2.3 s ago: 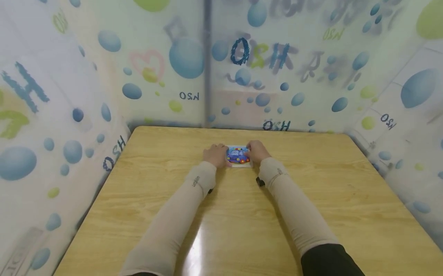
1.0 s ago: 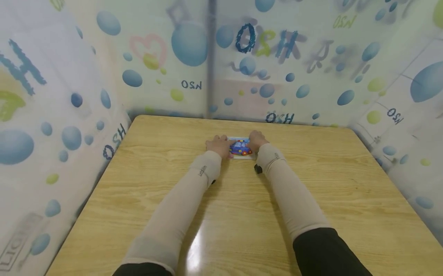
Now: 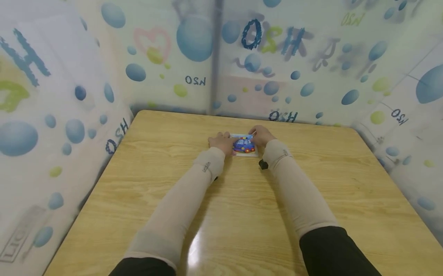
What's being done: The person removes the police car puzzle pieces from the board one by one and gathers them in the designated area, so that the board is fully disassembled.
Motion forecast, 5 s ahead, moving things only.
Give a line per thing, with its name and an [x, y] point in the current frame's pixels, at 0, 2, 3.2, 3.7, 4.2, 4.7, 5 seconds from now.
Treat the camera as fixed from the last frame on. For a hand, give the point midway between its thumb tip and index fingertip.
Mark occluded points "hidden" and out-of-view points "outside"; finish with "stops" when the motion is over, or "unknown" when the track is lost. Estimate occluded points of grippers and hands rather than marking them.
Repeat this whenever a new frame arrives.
blue corner puzzle piece: [251, 137] [258, 138] [278, 134] [287, 134] [293, 138] [301, 141] [304, 143]
right hand: [247, 138] [256, 137] [275, 132] [283, 132] [290, 135] [299, 139] [302, 140]

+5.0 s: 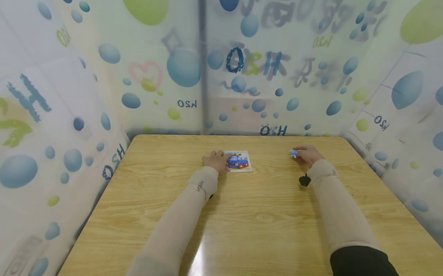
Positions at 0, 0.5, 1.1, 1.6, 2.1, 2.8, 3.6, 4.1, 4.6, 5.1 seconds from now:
blue corner puzzle piece: [294, 153] [301, 155] [308, 156] stops
right hand: [292, 151] [299, 153] [308, 154] [308, 155] [308, 151] [296, 144] [275, 143] [260, 146] [247, 149] [239, 152]

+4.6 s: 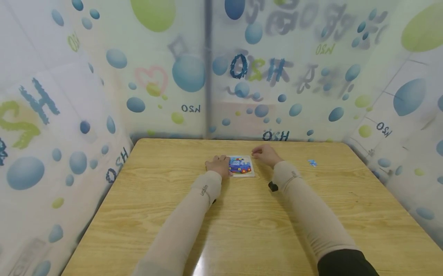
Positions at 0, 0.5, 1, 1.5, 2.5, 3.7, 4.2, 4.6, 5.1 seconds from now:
puzzle piece with police siren: [240, 159] [240, 159] [240, 159] [240, 159] [239, 157] [250, 156] [258, 155] [263, 155] [271, 156]
right hand: [249, 154] [241, 157] [240, 156] [237, 158] [237, 156] [250, 153] [256, 152] [261, 153] [270, 154]

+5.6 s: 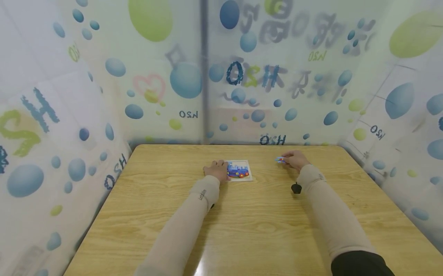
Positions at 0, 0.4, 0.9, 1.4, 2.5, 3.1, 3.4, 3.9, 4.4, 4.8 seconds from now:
puzzle piece with police siren: [281, 160] [287, 162] [292, 165] stops
right hand: [279, 157] [286, 160] [291, 163] [294, 162] [283, 152] [253, 155] [241, 158] [233, 161] [229, 160] [229, 160]

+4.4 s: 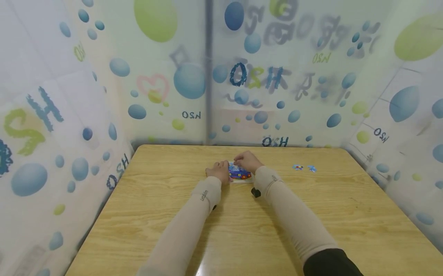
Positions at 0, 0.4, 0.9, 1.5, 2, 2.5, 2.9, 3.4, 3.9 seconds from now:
light blue corner puzzle piece: [233, 165] [233, 165] [233, 164] [233, 164] [233, 163] [238, 163] [245, 163] [251, 163] [259, 163]
right hand: [232, 161] [232, 161] [232, 159] [228, 163] [229, 162] [236, 161] [243, 161] [248, 160] [256, 160]

